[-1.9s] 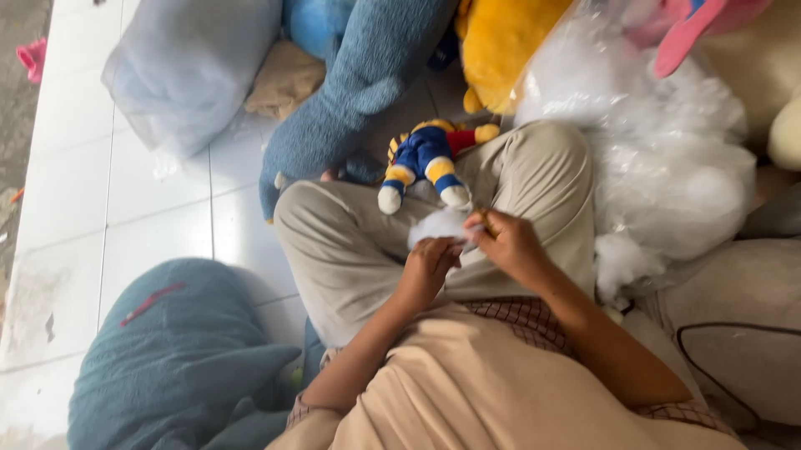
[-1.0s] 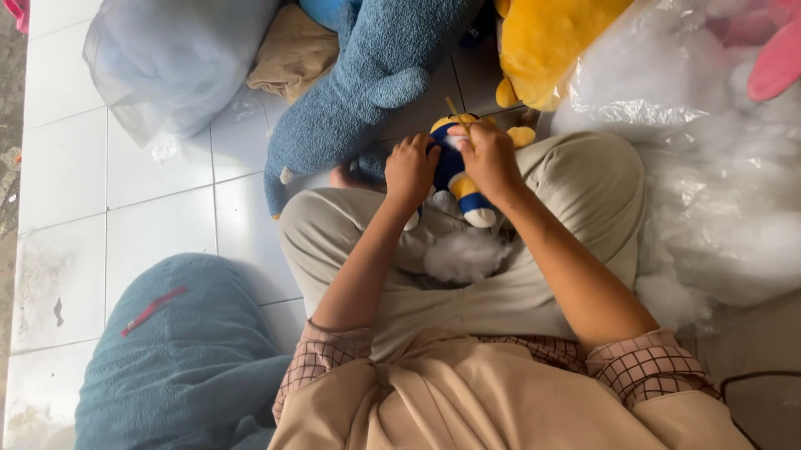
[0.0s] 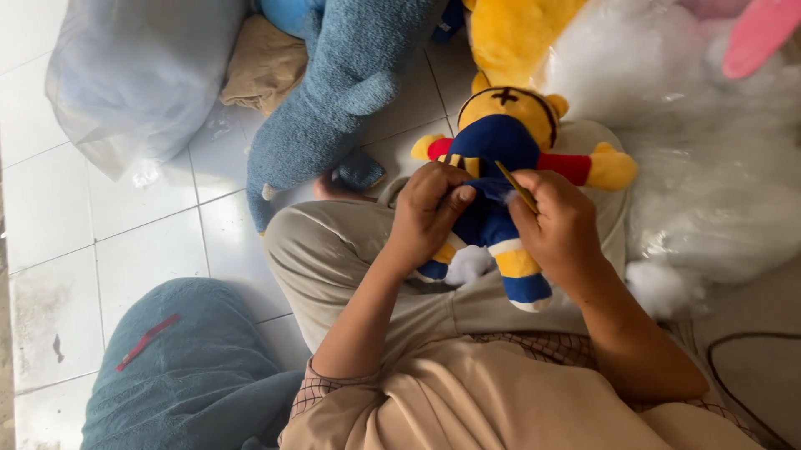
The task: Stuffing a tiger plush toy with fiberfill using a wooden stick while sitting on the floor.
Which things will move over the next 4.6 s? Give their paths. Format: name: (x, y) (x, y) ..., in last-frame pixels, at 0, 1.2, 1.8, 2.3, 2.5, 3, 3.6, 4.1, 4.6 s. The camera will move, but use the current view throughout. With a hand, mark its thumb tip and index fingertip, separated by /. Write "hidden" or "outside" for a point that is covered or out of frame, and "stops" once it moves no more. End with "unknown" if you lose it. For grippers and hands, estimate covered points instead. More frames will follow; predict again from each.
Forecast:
tiger plush toy: (496, 169) (544, 222) (554, 226) (540, 222) (539, 230) (537, 222) (545, 227) (551, 226) (547, 235)
thin wooden stick: (526, 200) (588, 267) (548, 266) (542, 267) (551, 281) (639, 307) (652, 295) (633, 259) (609, 248)
left hand: (472, 189)/(472, 186) (513, 260)/(519, 243) (511, 267)/(523, 251) (515, 274)/(528, 262) (517, 277)/(532, 267) (499, 268)/(512, 249) (503, 269)/(517, 250) (520, 274)/(534, 255) (526, 279)/(548, 269)
right hand: (515, 185)/(509, 176) (558, 238)/(558, 234) (541, 259)/(541, 258) (539, 274)/(533, 270) (540, 307)/(522, 278) (630, 277)/(589, 256) (656, 271)/(611, 283) (596, 237)/(582, 252) (576, 236)/(552, 258)

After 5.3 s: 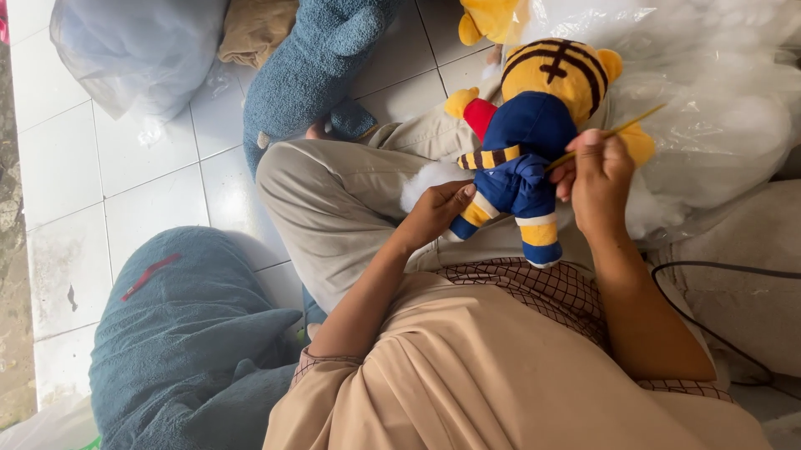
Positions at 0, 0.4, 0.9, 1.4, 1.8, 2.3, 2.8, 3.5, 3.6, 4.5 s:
tiger plush toy: (531, 135) (539, 138) (525, 151) (528, 137) (528, 136) (470, 118) (451, 131) (443, 134) stops
thin wooden stick: (603, 138) (622, 139) (587, 147) (585, 147) (576, 152) (589, 152) (498, 207) (487, 181) (503, 191) (542, 169)
clump of white fiberfill: (428, 184) (428, 184) (428, 184) (428, 184) (428, 184) (428, 184) (429, 196) (431, 209) (423, 206) (450, 207)
left hand: (479, 187)/(491, 187) (483, 192)/(502, 197) (472, 202)/(482, 203) (477, 181)/(490, 162) (478, 183)/(486, 160) (384, 135)/(400, 128) (363, 131)/(367, 128) (427, 191)/(420, 166) (461, 213)/(448, 179) (469, 237)/(475, 229)
right hand: (593, 128)/(571, 148) (625, 122)/(593, 143) (571, 136)/(553, 164) (561, 141)/(542, 161) (542, 151)/(536, 171) (637, 128)/(602, 137) (461, 204)/(457, 185) (459, 194)/(460, 186) (463, 188)/(469, 179) (507, 155)/(505, 147)

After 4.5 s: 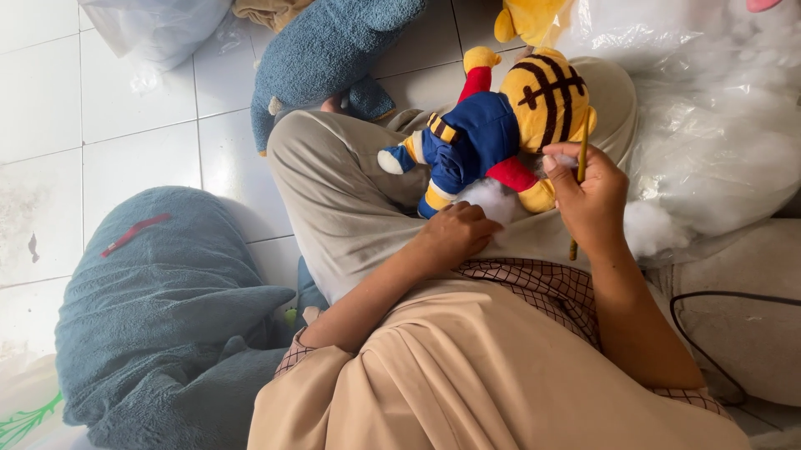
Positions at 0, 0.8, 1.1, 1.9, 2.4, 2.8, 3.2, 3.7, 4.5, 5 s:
tiger plush toy: (483, 130) (485, 129) (482, 127) (485, 132) (489, 136) (486, 137) (483, 144) (477, 155) (481, 159) (476, 154)
thin wooden stick: (581, 177) (472, 171) (480, 184) (490, 172) (466, 182) (458, 191) (467, 187) (453, 213) (495, 238) (462, 198)
clump of white fiberfill: (488, 202) (471, 231) stops
left hand: (488, 236)/(496, 229) (446, 170)/(441, 174) (440, 161)/(443, 170) (448, 171)/(451, 172) (443, 173)/(446, 170) (442, 178)/(441, 171) (442, 184)/(441, 178) (439, 191)/(431, 202) stops
right hand: (547, 159)/(545, 150) (457, 173)/(459, 167) (465, 180)/(468, 176) (474, 166)/(478, 159) (452, 170)/(461, 172) (457, 188)/(456, 180) (466, 184)/(463, 172) (460, 213)/(455, 206) (452, 208)/(450, 211) (447, 197)/(457, 189)

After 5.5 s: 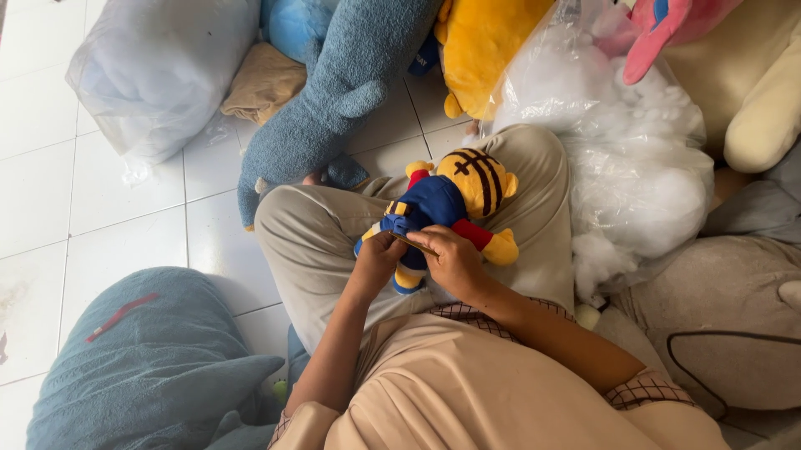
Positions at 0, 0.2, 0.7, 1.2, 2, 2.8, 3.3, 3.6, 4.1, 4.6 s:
thin wooden stick: (424, 249) (423, 246) (414, 256) (417, 258) (449, 232) (452, 229) (445, 230) (450, 227) (427, 239) (420, 250)
right hand: (418, 240)/(407, 236) (412, 236)/(406, 233) (414, 250)/(410, 238) (419, 262)/(413, 250) (433, 229)/(433, 229) (424, 226)/(424, 221) (418, 234)/(424, 229) (426, 227)/(430, 226) (406, 239)/(415, 237) (404, 263)/(416, 259)

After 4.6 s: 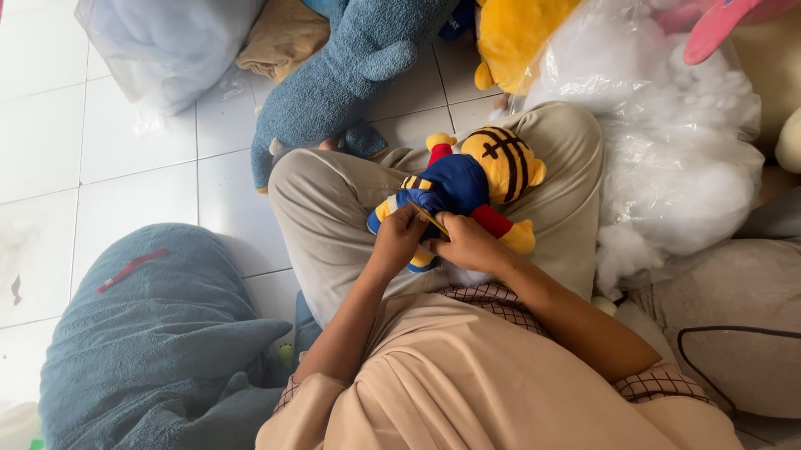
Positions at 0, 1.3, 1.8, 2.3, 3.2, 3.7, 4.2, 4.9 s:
thin wooden stick: (441, 226) (519, 201) (504, 192) (476, 167) (488, 233) (487, 219) (485, 204) (435, 236)
left hand: (424, 212)/(427, 221) (416, 209)/(422, 217) (417, 209)/(425, 217) (417, 206)/(426, 215) (436, 222)/(422, 212) (471, 250)/(472, 226) (450, 240)/(452, 233) (419, 221)/(415, 221)
right hand: (423, 239)/(435, 236) (523, 187)/(492, 193) (510, 185)/(486, 188) (461, 156)/(455, 188) (473, 246)/(479, 226) (482, 218)/(483, 218) (460, 197)/(456, 192) (420, 243)/(423, 229)

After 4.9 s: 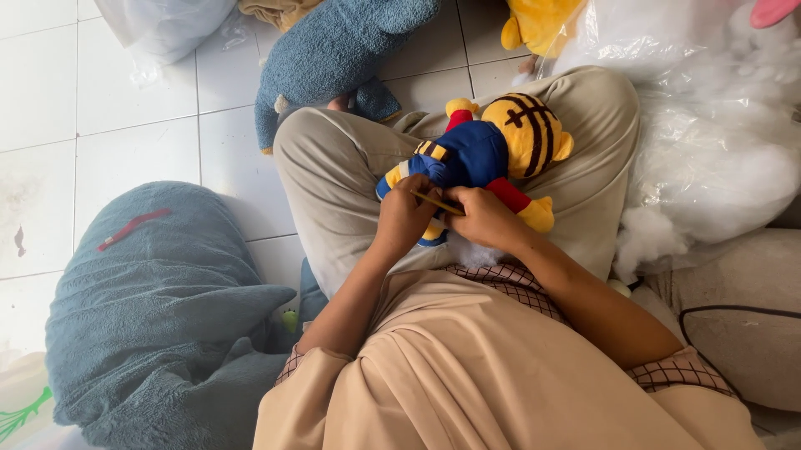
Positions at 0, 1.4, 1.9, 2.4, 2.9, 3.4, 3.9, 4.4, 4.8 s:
thin wooden stick: (451, 209) (556, 151) (506, 143) (514, 149) (537, 235) (512, 198) (545, 189) (480, 223) (503, 212)
clump of white fiberfill: (473, 252) (473, 252) (473, 252) (473, 252) (473, 252) (496, 239) (503, 228) (473, 253) (473, 253)
left hand: (435, 192)/(430, 192) (435, 192)/(435, 191) (438, 193)/(439, 193) (441, 192)/(442, 192) (439, 187)/(434, 186) (483, 224)/(481, 220) (507, 247)/(485, 188) (465, 204)/(465, 202) (477, 215)/(481, 211)
right hand: (435, 216)/(439, 201) (556, 145)/(537, 153) (492, 133)/(488, 155) (503, 133)/(494, 157) (500, 247)/(500, 222) (491, 210)/(494, 208) (518, 184)/(518, 179) (472, 219)/(460, 200) (484, 205)/(476, 197)

